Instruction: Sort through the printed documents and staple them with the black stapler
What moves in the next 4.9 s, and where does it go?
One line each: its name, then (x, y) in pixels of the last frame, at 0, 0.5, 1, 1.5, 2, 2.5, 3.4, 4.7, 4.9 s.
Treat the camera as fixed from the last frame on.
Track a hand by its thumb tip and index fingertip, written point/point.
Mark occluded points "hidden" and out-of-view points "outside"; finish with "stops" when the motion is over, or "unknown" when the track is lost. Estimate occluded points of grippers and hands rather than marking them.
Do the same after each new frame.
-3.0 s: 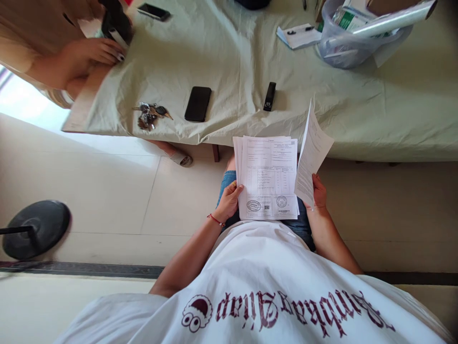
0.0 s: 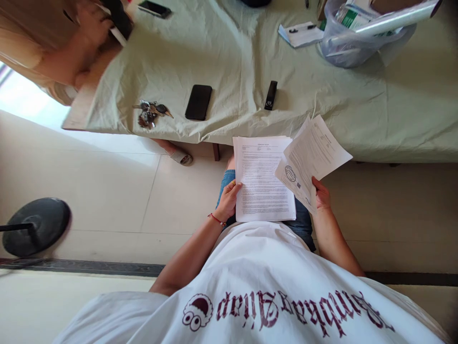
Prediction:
right hand: (310, 177)/(310, 177) (311, 177)/(309, 176) (311, 178)/(309, 176) (310, 177)/(309, 176) (310, 177)/(308, 177) (309, 177)/(308, 177) (309, 177)/(309, 177) (294, 179)/(297, 171) (294, 180)/(294, 175)

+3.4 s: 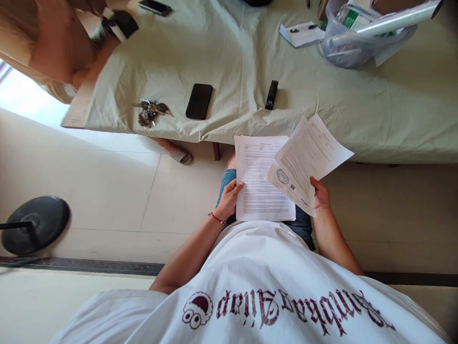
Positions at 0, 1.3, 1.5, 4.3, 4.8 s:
right hand: (309, 177)/(309, 177) (295, 179)/(297, 170) (294, 180)/(294, 175) unknown

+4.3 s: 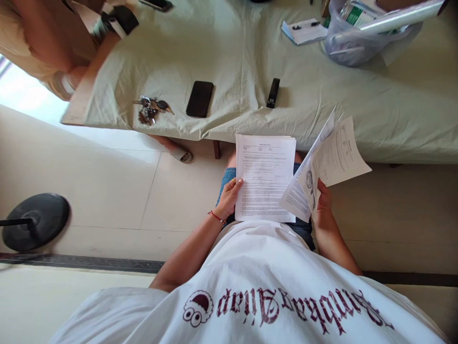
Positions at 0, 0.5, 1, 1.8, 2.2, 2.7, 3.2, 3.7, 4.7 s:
stack of printed documents: (273, 178) (273, 179) (283, 174) (284, 173) (285, 173) (285, 173) (285, 173) (285, 173) (281, 175)

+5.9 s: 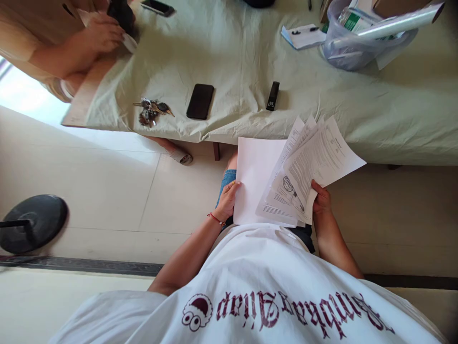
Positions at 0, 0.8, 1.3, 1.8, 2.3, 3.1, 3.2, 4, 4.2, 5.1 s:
right hand: (311, 180)/(310, 176) (306, 180)/(307, 176) (303, 181)/(305, 176) (300, 182)/(301, 177) (299, 183)/(300, 177) (307, 180)/(308, 175) (307, 180)/(308, 176) (309, 181)/(309, 178) (309, 181)/(310, 179) (299, 183)/(300, 179)

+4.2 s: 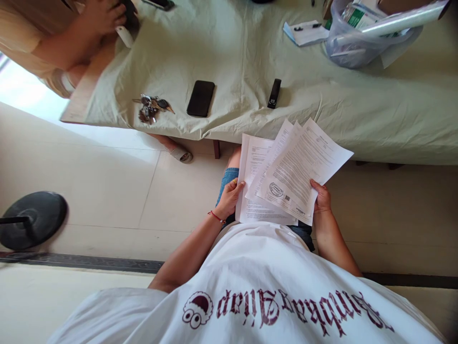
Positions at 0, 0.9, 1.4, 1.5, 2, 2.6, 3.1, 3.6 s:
stack of printed documents: (286, 174) (281, 176) (276, 177) (274, 177) (273, 175) stops
right hand: (310, 180)/(310, 178) (300, 182)/(301, 178) (302, 182)/(303, 176) (300, 185)/(301, 179) (296, 191)/(298, 183) (299, 187)/(300, 183) (297, 188)/(298, 183) (297, 189)/(298, 188)

